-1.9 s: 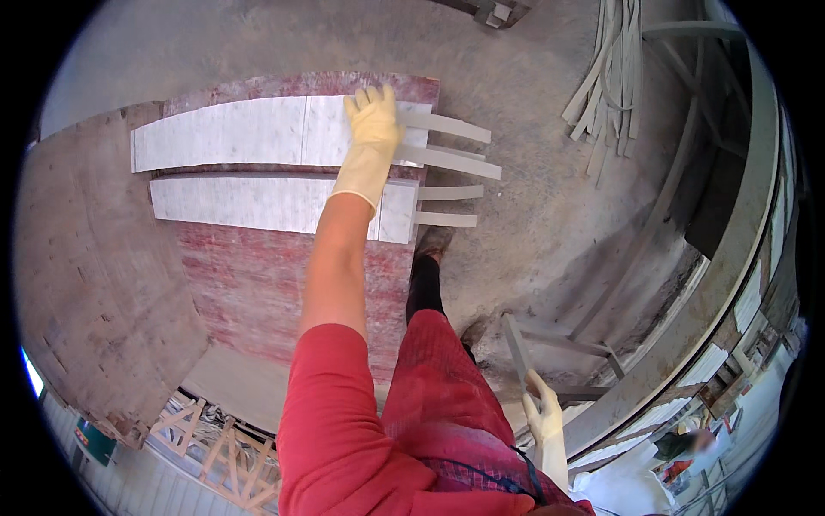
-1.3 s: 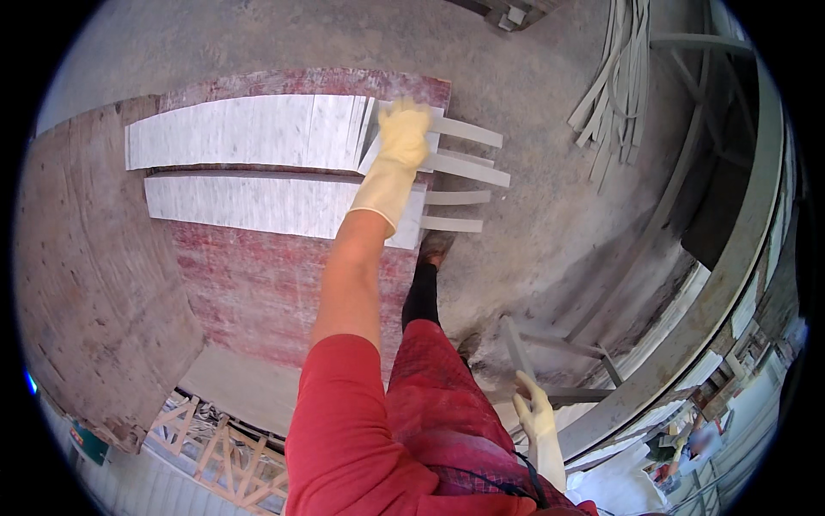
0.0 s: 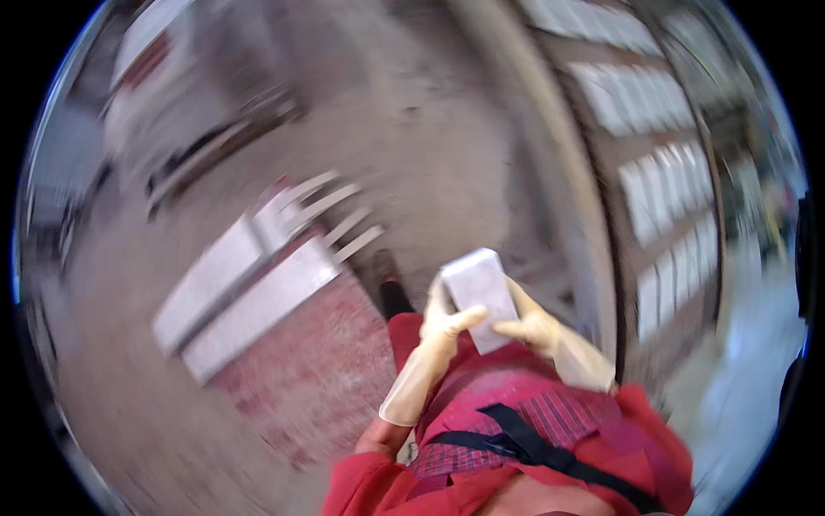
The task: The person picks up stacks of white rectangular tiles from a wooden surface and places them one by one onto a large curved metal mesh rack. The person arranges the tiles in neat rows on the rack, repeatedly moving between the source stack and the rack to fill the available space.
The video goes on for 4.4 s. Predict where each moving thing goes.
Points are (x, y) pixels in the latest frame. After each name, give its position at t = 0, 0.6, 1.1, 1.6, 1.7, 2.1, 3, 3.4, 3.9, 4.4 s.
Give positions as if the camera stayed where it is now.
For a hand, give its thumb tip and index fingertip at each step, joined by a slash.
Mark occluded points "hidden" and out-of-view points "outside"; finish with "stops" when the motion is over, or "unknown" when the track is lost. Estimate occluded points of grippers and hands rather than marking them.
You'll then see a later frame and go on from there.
stack of white marble tiles: (480, 299) (662, 372) (643, 389) (644, 385) (644, 386) (638, 380) (634, 367) (657, 352) (647, 347) (660, 329)
left hand: (483, 311)/(458, 267) (619, 317)/(614, 287) (576, 289)/(559, 270) (561, 307)/(549, 289) (559, 304)/(545, 287) (569, 237)/(538, 221) (570, 200)/(533, 180) (566, 201)/(532, 181) (563, 203)/(529, 183) (563, 207)/(530, 187)
right hand: (492, 330)/(488, 273) (650, 390)/(649, 347) (631, 406)/(642, 371) (633, 403)/(642, 366) (633, 404)/(642, 367) (630, 397)/(636, 362) (616, 384)/(642, 350) (636, 368)/(665, 338) (630, 361)/(654, 328) (644, 342)/(667, 314)

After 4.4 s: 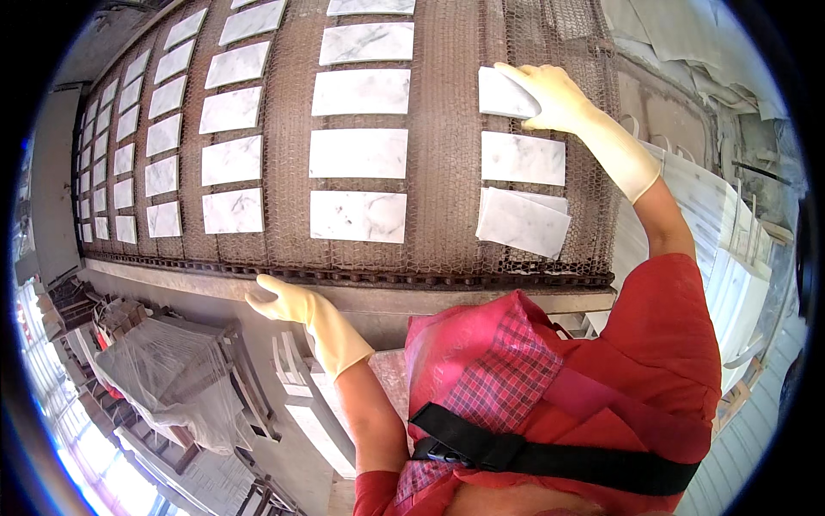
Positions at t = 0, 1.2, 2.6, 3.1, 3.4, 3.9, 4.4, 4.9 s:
stack of white marble tiles: (512, 93) (511, 44) stops
white marble tile: hidden hidden hidden (503, 206) (505, 202) (525, 29) (502, 5) (508, 10)
white marble tile: (523, 223) (523, 223) (523, 223) (505, 209) (508, 204) (528, 25) (503, 0) outside
left hand: (259, 274)/(247, 293) (264, 273)/(253, 293) (272, 271)/(259, 290) (274, 270)/(260, 288) (276, 270)/(262, 289) (281, 276)/(264, 297) (284, 284)/(268, 303) (286, 293)/(268, 310)
right hand: (527, 121)/(497, 64) (521, 179)/(498, 136) (509, 158)/(501, 109) (521, 230)/(495, 171) (522, 230)/(497, 168) (539, 64)/(531, 5) (518, 28)/outside outside

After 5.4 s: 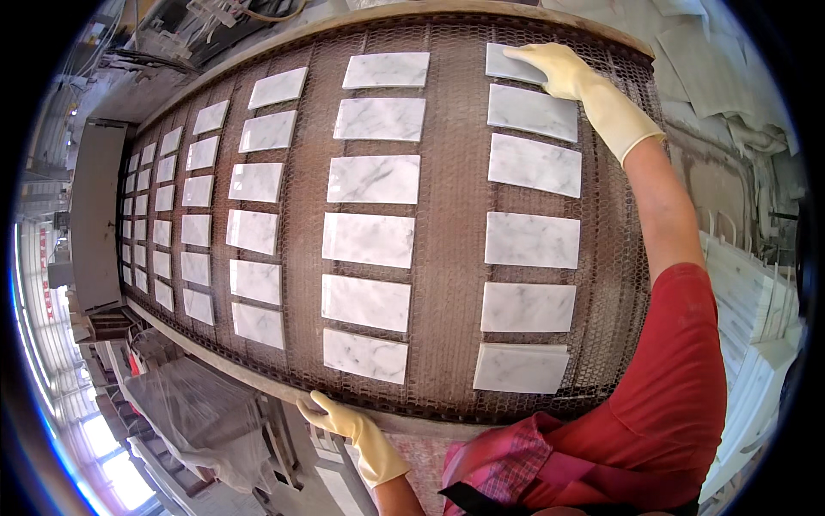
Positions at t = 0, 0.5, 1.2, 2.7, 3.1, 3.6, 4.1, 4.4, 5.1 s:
white marble tile: (521, 369) (521, 369) (521, 369) (510, 358) (515, 348) (626, 351) (623, 350) (627, 365) hidden
left hand: (313, 393)/(296, 401) (316, 393)/(302, 399) (318, 389)/(302, 398) (326, 386)/(310, 394) (325, 381)/(311, 388) (324, 376)/(310, 384) (326, 379)/(311, 386) (334, 393)/(320, 390) (413, 443)/(408, 439)
right hand: (553, 78)/(507, 50) (533, 118)/(518, 94) (520, 187)/(502, 142) (520, 373)/(500, 336) (531, 359)/(503, 317) (632, 357)/(622, 324) (628, 361)/(616, 327) (624, 355)/(610, 328) (486, 432)/(448, 435)

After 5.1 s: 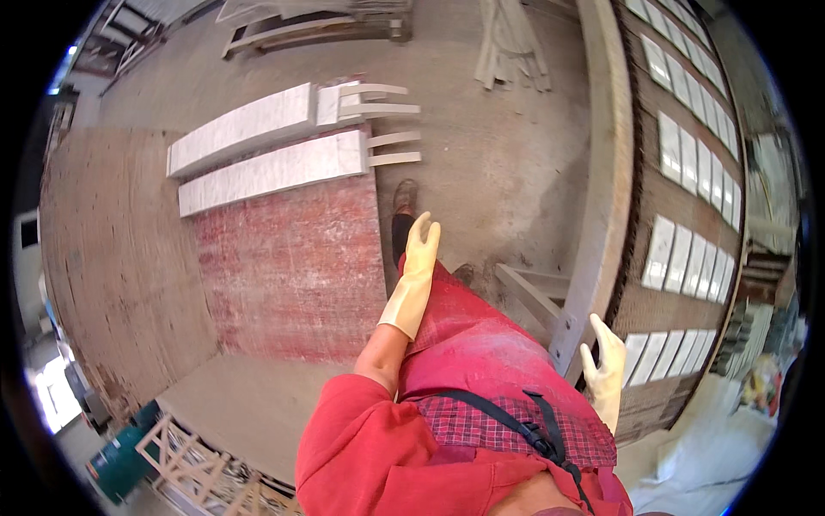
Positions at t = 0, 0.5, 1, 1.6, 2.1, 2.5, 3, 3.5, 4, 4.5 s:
stack of white marble tiles: (330, 104) (330, 104) (332, 106) (330, 110) (313, 114) (313, 109) (321, 113) (424, 176) (549, 295) (613, 416)
left hand: (436, 225)/(427, 213) (365, 167)/(348, 164) (353, 107)/(344, 87) (338, 97)/(341, 87) (322, 106)/(323, 95) (328, 109)/(311, 90) (334, 116)/(310, 104) (422, 178)/(421, 166) (543, 285)/(546, 250) (620, 398)/(621, 366)
right hand: (585, 347)/(595, 317) (486, 233)/(475, 201) (465, 223)/(466, 205) (452, 209)/(454, 192) (450, 209)/(452, 194) (451, 207)/(452, 193) (450, 212)/(454, 196) (446, 207)/(465, 194) (542, 337)/(565, 289) (599, 433)/(608, 401)

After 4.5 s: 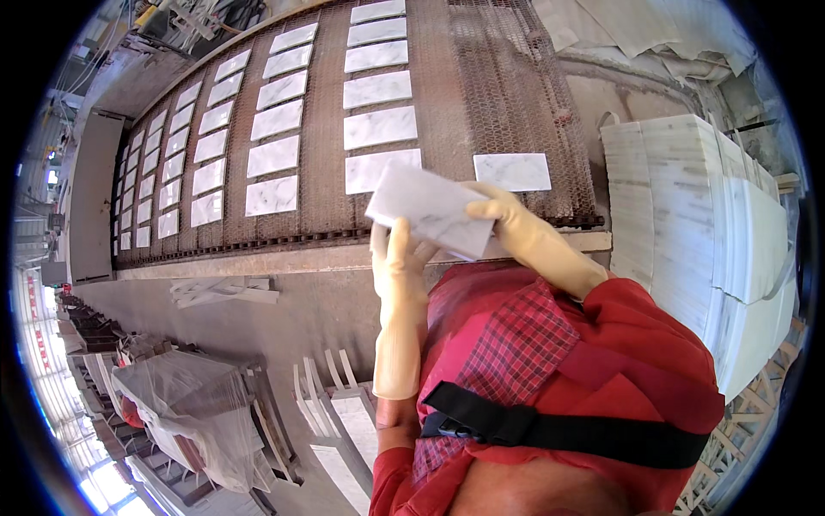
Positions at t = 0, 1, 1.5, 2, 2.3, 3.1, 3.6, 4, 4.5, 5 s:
stack of white marble tiles: (432, 210) (504, 127) (505, 131) (502, 139) (499, 132) (484, 133) (477, 90) (479, 104) (471, 72) (471, 56)
left hand: (401, 221)/(389, 205) (312, 261)/(300, 287) (314, 255)/(303, 285) (317, 255)/(304, 281) (318, 255)/(307, 282) (321, 262)/(306, 286) (322, 267)/(308, 290) (324, 268)/(309, 291) (328, 270)/(311, 294) (332, 271)/(313, 295)
right hand: (470, 207)/(441, 193) (533, 115)/(512, 111) (532, 120)/(514, 117) (531, 128)/(504, 115) (524, 125)/(504, 103) (509, 155)/(469, 106) (496, 111)/(462, 71) (497, 122)/(459, 84) (489, 88)/(457, 54) (482, 75)/(460, 40)

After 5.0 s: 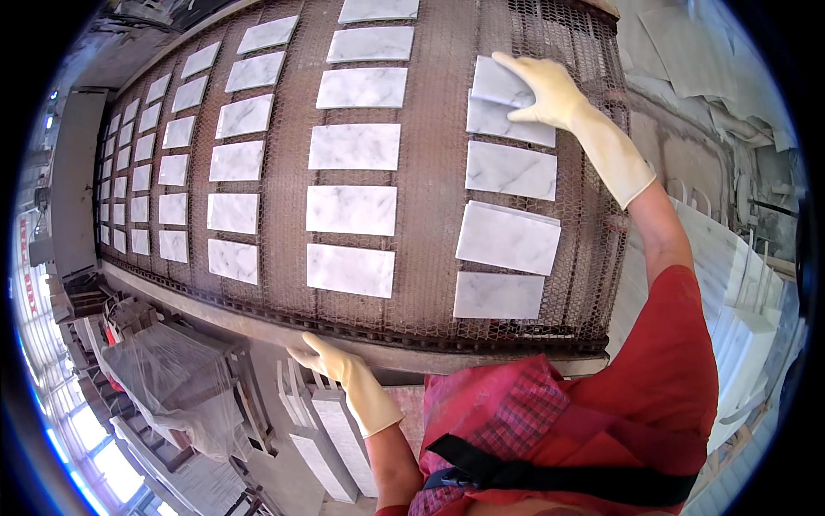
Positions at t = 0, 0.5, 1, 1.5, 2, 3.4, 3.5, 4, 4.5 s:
stack of white marble tiles: (505, 83) (505, 66) (508, 75) (508, 75) (508, 75) (508, 75) (508, 75) hidden hidden
white marble tile: (508, 239) (508, 239) (499, 236) (503, 50) (505, 27) (528, 68) hidden hidden hidden
small stack of white marble tiles: (508, 237) (508, 237) (508, 237) (508, 237) (508, 237) (511, 226) (539, 231) (602, 292) (589, 307)
left hand: (306, 334)/(289, 347) (310, 331)/(295, 346) (310, 333)/(295, 345) (313, 337)/(296, 349) (316, 341)/(298, 353) (326, 325)/(306, 340) stops
right hand: (515, 112)/(494, 57) (514, 84)/(500, 42) (513, 265)/(490, 204) (520, 80)/(502, 25) (525, 48)/(500, 8) (520, 235)/(509, 162) (545, 240)/(542, 165) (604, 304)/(603, 247) (601, 314)/(583, 269)

